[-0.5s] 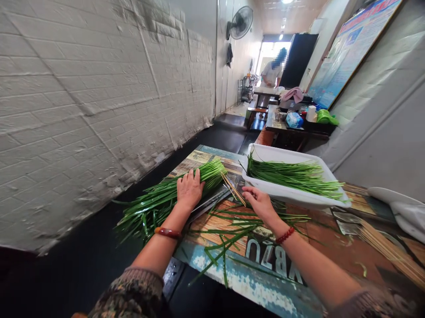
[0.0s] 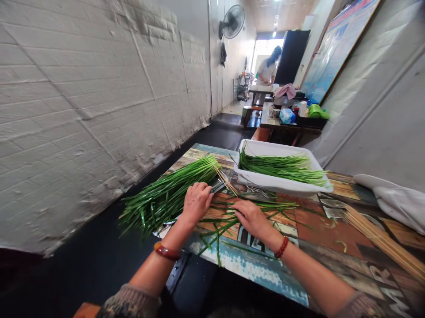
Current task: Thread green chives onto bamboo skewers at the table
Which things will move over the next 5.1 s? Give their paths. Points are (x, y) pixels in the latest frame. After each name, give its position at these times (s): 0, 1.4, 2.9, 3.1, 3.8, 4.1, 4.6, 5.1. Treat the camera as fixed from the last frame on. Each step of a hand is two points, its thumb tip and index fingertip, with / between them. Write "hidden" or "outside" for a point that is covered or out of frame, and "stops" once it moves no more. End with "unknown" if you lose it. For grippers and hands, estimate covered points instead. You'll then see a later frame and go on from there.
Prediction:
bunch of loose green chives: (282, 165) (282, 165) (282, 165) (282, 165) (274, 160) (284, 152) (311, 162) (276, 213)
left hand: (212, 194)/(212, 189) (244, 226)/(252, 209) (287, 191)/(291, 179) (287, 192)/(291, 179) (284, 192)/(290, 179) (282, 192)/(289, 178) (287, 199)/(288, 181) (281, 238)/(285, 227)
right hand: (237, 213)/(231, 209) (288, 214)/(283, 204) (301, 156)/(292, 152) (295, 157)/(285, 154) (295, 160)/(293, 159) (306, 155)/(302, 152) (333, 190)/(326, 178) (315, 220)/(302, 207)

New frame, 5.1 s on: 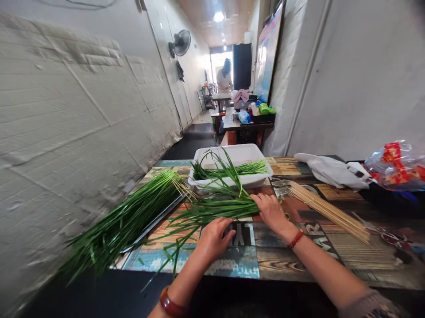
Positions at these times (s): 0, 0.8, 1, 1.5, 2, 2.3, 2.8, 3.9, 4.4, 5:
white plastic tub: (229, 168) (229, 168) (229, 168) (229, 168) (229, 168) (229, 168) (224, 166) (243, 162) stops
bunch of loose green chives: (216, 210) (227, 211) (219, 211) (217, 213) (215, 211) (211, 207) (207, 206) (210, 203) (206, 205) (207, 206)
bamboo skewer: hidden hidden hidden hidden hidden hidden hidden hidden (293, 200) (271, 206)
left hand: (232, 231)/(234, 220) (242, 186)/(244, 188) (256, 201)/(255, 202) (252, 218)/(248, 194) (246, 220)/(245, 199) (239, 206)/(243, 199) (231, 204)/(236, 192) (233, 206)/(238, 193) (232, 203)/(238, 193) (240, 209)/(240, 193)
right hand: (262, 206)/(252, 198) (263, 215)/(254, 197) (260, 215)/(253, 199) (263, 215)/(253, 200) (262, 214)/(251, 201) (258, 198)/(254, 188) (244, 179)/(241, 173) (290, 197)/(288, 193) (291, 197)/(290, 201) (250, 200)/(250, 199)

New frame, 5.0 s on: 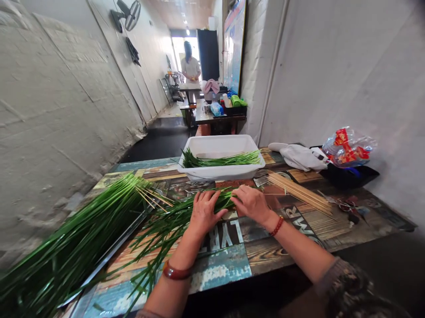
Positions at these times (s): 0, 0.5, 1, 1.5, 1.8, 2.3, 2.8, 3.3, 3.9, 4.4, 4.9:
bamboo skewer: (256, 201) (253, 198) (254, 195) (259, 194) (258, 194) (256, 196) (254, 198) (254, 192) (247, 201) stops
single green chive stalk: hidden hidden (209, 211) (205, 206) (200, 203) (192, 205) (169, 203) (199, 205) (207, 212) (211, 209) (211, 211)
left hand: (224, 210)/(222, 192) (225, 208)/(224, 193) (225, 204)/(226, 207) (220, 198)/(220, 202) (213, 194)/(214, 198) (190, 193)/(194, 199) (167, 200)/(173, 202) (211, 193)/(211, 201) (222, 199)/(221, 208) (224, 204)/(223, 208) (226, 203)/(227, 207)
right hand: (233, 199)/(233, 197) (235, 196)/(232, 196) (232, 199)/(230, 199) (233, 199)/(228, 189) (234, 197)/(229, 190) (234, 199)/(229, 192) (231, 200)/(230, 199) (233, 195)/(228, 191) (226, 198)/(224, 201) (230, 199)/(228, 203) (229, 200)/(229, 205)

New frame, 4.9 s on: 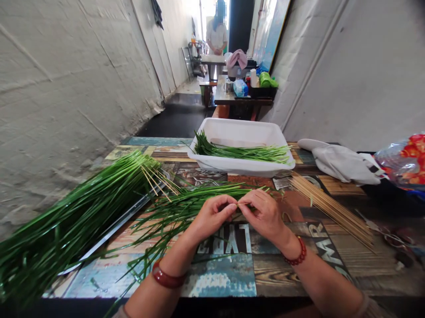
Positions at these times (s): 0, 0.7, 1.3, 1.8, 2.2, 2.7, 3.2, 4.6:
bamboo skewer: (269, 212) (277, 201) (266, 216) (266, 218) (277, 219) (269, 214) (265, 215) (274, 208)
left hand: (238, 206)/(238, 210) (231, 198)/(229, 204) (235, 201)/(230, 205) (236, 201)/(232, 205) (237, 200)/(233, 205) (235, 199)/(233, 203) (237, 202)/(236, 207) (234, 198)/(234, 203)
right hand: (242, 203)/(241, 209) (254, 199)/(245, 192) (243, 207)/(232, 200) (242, 205)/(233, 204) (242, 206)/(234, 203) (248, 206)/(236, 199) (245, 208)/(234, 200) (252, 201)/(242, 195)

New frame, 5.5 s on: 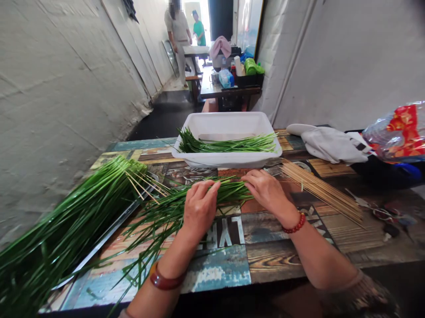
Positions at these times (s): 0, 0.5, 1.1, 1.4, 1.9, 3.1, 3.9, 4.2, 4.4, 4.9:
bamboo skewer: (271, 189) (271, 188) (300, 184) (298, 193) (279, 210) (255, 215) (259, 223) stops
single green chive stalk: (216, 183) (218, 183) (226, 170) (194, 201) hidden hidden hidden hidden hidden hidden
single green chive stalk: hidden hidden hidden hidden hidden (204, 199) (211, 204) stops
left hand: (214, 192)/(221, 184) (219, 195)/(222, 183) (193, 182)/(188, 169) (146, 182)/(143, 169) (218, 193)/(216, 181) (225, 187)/(224, 190) (229, 193)/(230, 194) stops
right hand: (246, 184)/(242, 184) (246, 183)/(244, 185) (274, 170)/(272, 168) (270, 181)/(262, 178) (246, 202)/(238, 193) (229, 195)/(226, 198) (234, 199)/(226, 199) stops

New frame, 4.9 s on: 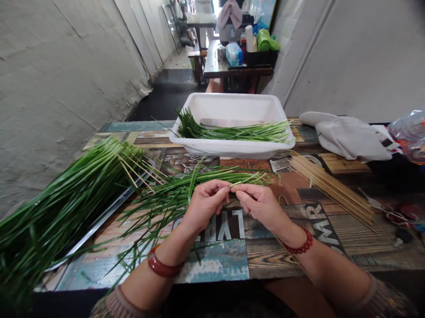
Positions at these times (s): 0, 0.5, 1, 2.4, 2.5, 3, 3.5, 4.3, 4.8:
bamboo skewer: (262, 223) (262, 224) (261, 224) (263, 227) (262, 228) (261, 228) (275, 204) (276, 206) (269, 212)
single green chive stalk: (209, 199) (211, 199) (212, 200) (212, 200) (213, 201) (214, 203) (226, 199) (232, 212) (231, 209)
left hand: (233, 189)/(233, 189) (233, 190)/(234, 191) (232, 190)/(231, 194) (232, 187)/(231, 194) (232, 188)/(231, 195) (235, 192)/(234, 199) (230, 184)/(233, 183) (240, 185)/(236, 184) (235, 185)/(238, 184)
right hand: (236, 193)/(228, 192) (236, 192)/(228, 193) (236, 193)/(235, 179) (236, 193)/(232, 183) (234, 196)/(231, 186) (234, 196)/(233, 191) (246, 185)/(246, 182) (246, 186)/(245, 186) (243, 189)/(237, 185)

